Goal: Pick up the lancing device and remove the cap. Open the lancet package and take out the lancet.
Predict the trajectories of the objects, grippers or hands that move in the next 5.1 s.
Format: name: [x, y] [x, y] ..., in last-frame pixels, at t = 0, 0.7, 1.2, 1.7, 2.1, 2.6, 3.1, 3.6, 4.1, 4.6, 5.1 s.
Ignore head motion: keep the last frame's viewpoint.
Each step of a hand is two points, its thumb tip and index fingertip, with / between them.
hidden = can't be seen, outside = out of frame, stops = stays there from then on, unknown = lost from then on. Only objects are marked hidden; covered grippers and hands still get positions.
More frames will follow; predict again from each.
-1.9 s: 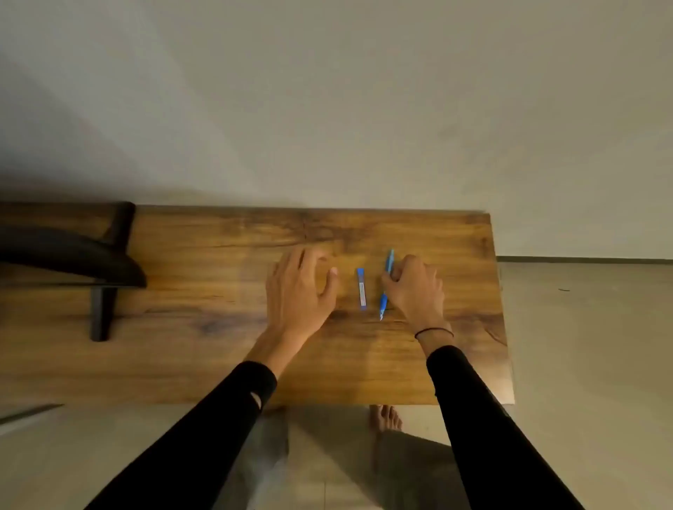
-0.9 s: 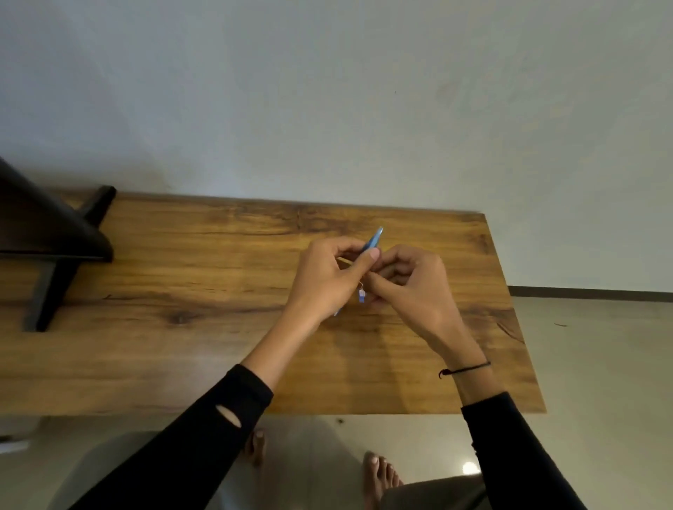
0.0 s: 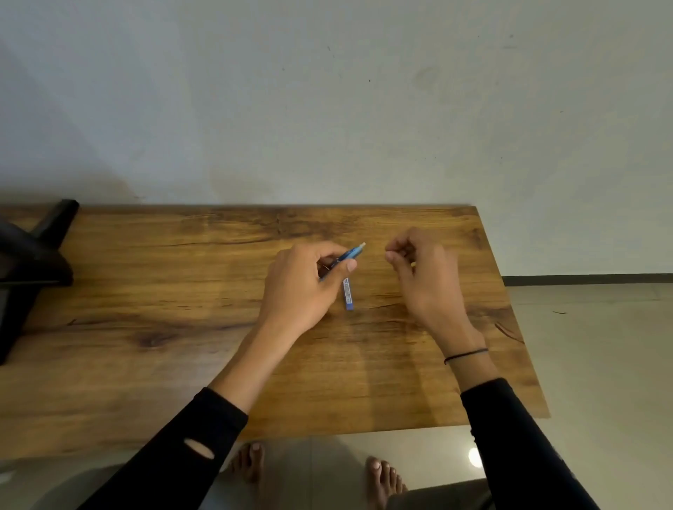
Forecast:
blue mechanical pencil: [328, 267] [330, 270] [330, 270] [310, 266] [315, 266] [301, 274] [283, 283] [262, 294] stops
clear pencil lead case: [348, 290] [348, 290] [348, 290] [348, 290] [348, 290] [345, 274] [345, 275] [360, 282] [393, 257] [354, 253] [351, 265]
blue lead case cap: [343, 266] [343, 266] [343, 266] [343, 266] [343, 266] hidden hidden hidden [352, 296] stops
tiny white pencil eraser: [363, 245] [367, 247] [381, 263] [396, 280] stops
left hand: [354, 258]/[355, 252] [359, 258]/[358, 249] [357, 258]/[358, 250] [315, 257]/[312, 248] [321, 260]/[318, 242] [335, 242]/[333, 250] [339, 253]/[339, 259] [326, 240]/[325, 249] [359, 281]/[353, 286] [268, 224]/[359, 229] [265, 228]/[367, 225]
right hand: [392, 251]/[390, 250] [375, 245]/[375, 242] [396, 241]/[396, 246] [406, 262]/[408, 265] [349, 270]/[360, 274] [339, 271]/[351, 273] [348, 285]/[358, 280] [364, 284]/[372, 286] [391, 256]/[399, 256] [370, 247]/[373, 246] [413, 258]/[370, 247]

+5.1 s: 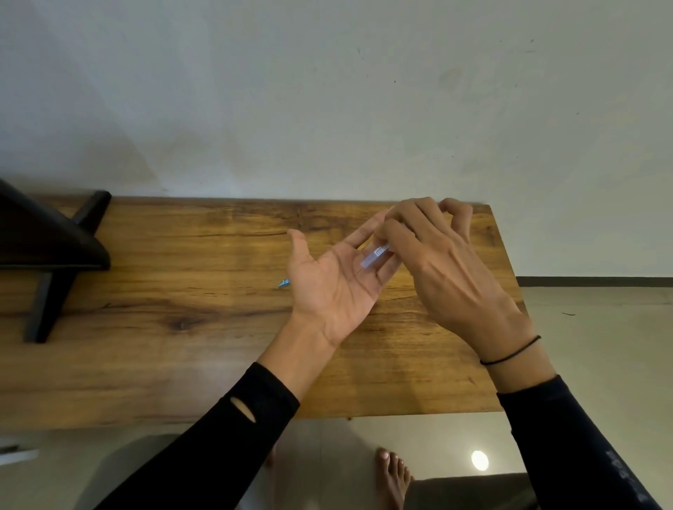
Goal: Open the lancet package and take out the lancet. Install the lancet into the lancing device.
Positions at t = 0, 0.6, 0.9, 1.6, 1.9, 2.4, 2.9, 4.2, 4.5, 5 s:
blue mechanical pencil: [287, 282] [287, 282] [287, 282] [287, 282] [287, 282] [287, 282] [287, 282] [388, 246] [388, 250] [393, 252]
clear pencil lead case: [376, 254] [437, 211] [416, 264] [386, 301] stops
thin pencil lead: hidden hidden hidden hidden hidden hidden hidden [435, 191] [428, 193] [418, 196]
left hand: [293, 220]/[388, 219] [294, 218]/[391, 214] [258, 205]/[355, 188] [270, 204]/[366, 194] [284, 208]/[379, 204] [300, 208]/[393, 221] [311, 204]/[402, 213] [387, 239]/[392, 234] [390, 238]/[393, 234] [395, 237]/[403, 232]
right hand: [434, 250]/[393, 239] [464, 208]/[445, 200] [432, 258]/[418, 258] [405, 283]/[389, 272] [397, 241]/[385, 231] [395, 271]/[373, 263] [381, 260]/[374, 261] [425, 204]/[429, 205] [420, 206]/[424, 206] [412, 210]/[417, 209]

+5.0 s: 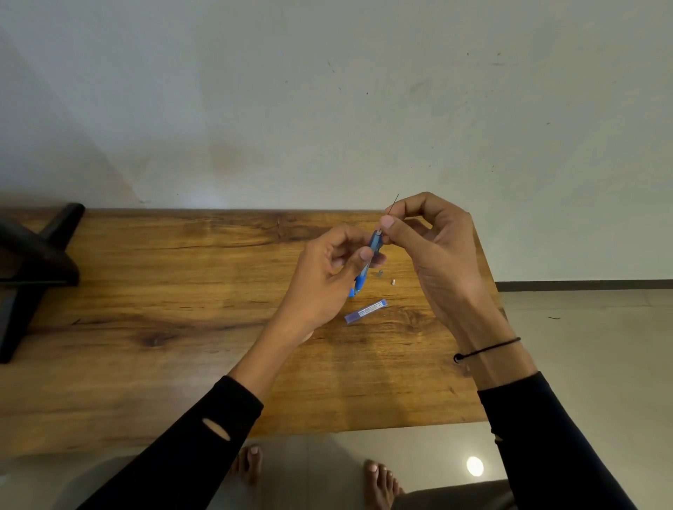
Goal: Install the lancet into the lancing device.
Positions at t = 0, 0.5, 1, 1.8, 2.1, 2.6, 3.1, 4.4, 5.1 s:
blue mechanical pencil: [366, 263] [366, 263] [364, 258] [364, 255] [362, 254] [365, 262] [365, 261] [356, 254] [359, 258]
small translucent pencil end cap: [380, 273] [380, 273] [380, 273] [380, 273] [380, 273] [380, 273] [380, 273] [381, 222] [380, 229]
tiny white pencil eraser: [393, 282] [393, 282] [393, 282] hidden hidden [381, 225] [383, 234] [373, 224] hidden
right hand: [385, 221]/[390, 219] [385, 223]/[385, 218] [424, 257]/[419, 254] [398, 280]/[391, 274] [404, 272]/[398, 263] [386, 220]/[405, 203] [389, 234]/[396, 219] [384, 225]/[389, 218] [382, 230]/[385, 221]

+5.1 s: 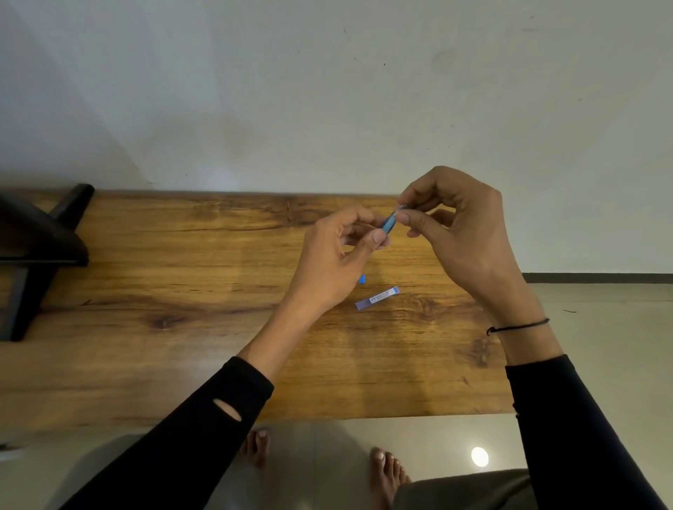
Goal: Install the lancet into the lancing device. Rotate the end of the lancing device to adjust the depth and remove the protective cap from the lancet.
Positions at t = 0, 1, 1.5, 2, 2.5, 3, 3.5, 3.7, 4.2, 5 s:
blue mechanical pencil: [376, 239] [427, 161] outside outside [655, 54] [602, 55] [574, 57] [577, 58] [570, 70] [575, 67]
small translucent pencil end cap: [399, 209] [490, 96] outside hidden outside outside outside outside outside outside
left hand: [382, 232]/[386, 226] [344, 154]/[365, 176] [317, 110]/[351, 140] [318, 102]/[354, 134] [314, 108]/[351, 138] [321, 107]/[353, 136] [324, 104]/[359, 136] [323, 105]/[357, 137] [327, 110]/[359, 141] [328, 109]/[359, 140]
right hand: [400, 211]/[403, 202] [468, 120]/[445, 127] outside outside outside outside outside outside outside outside

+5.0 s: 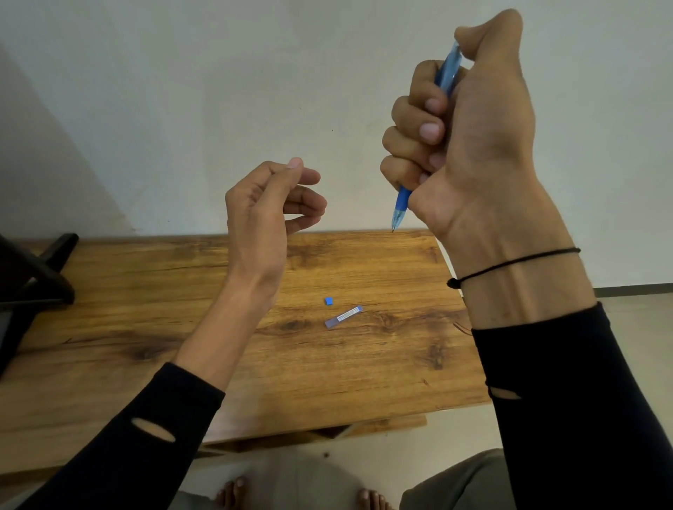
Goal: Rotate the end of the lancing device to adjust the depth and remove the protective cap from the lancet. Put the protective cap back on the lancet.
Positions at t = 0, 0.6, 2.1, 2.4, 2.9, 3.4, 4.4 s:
blue mechanical pencil: [426, 137] [425, 136] [434, 138] [409, 154] [366, 189] [371, 296] [366, 294]
clear pencil lead case: [344, 317] [344, 317] [344, 317] [344, 317] [344, 317] [344, 317] [324, 254]
small translucent pencil end cap: [457, 47] [458, 45] [474, 55] [443, 82] [379, 138] [361, 265] hidden
left hand: [290, 163]/[314, 183] [291, 165]/[313, 185] [300, 180]/[315, 190] [333, 191]/[352, 201] [358, 225]/[361, 240] [343, 250]/[342, 262] [326, 245]/[334, 255]
right hand: [456, 38]/[450, 106] [455, 40]/[449, 108] [470, 55]/[455, 111] [442, 80]/[416, 132] [363, 181]/[362, 188] [355, 290]/[378, 281] [321, 256]/[331, 257]

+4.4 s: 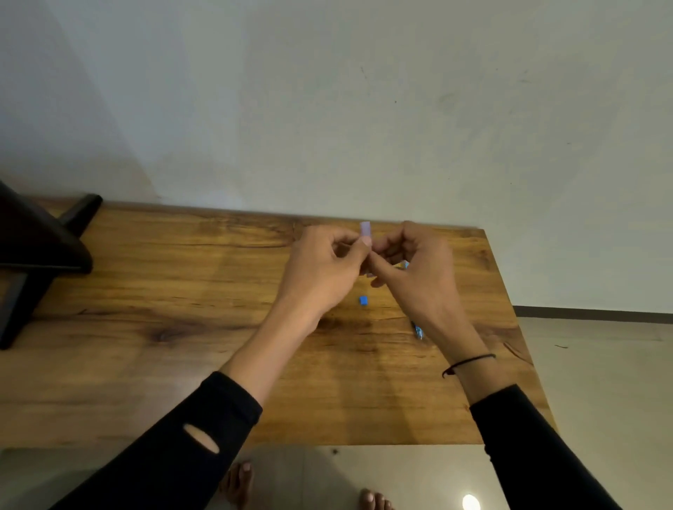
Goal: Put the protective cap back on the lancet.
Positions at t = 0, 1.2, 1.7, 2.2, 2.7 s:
clear pencil lead case: [366, 246] [362, 248] [370, 259] [369, 268] [376, 284]
blue lead case cap: [363, 301] [392, 231] [381, 238] [378, 241] [372, 264]
left hand: [370, 237]/[379, 250] [361, 239]/[370, 247] [370, 249]/[374, 256] [372, 252]/[378, 261] [355, 253]/[354, 260]
right hand: [362, 249]/[374, 252] [396, 229]/[394, 225] [388, 236]/[384, 233] [376, 255]/[372, 231] [375, 308]/[365, 235]

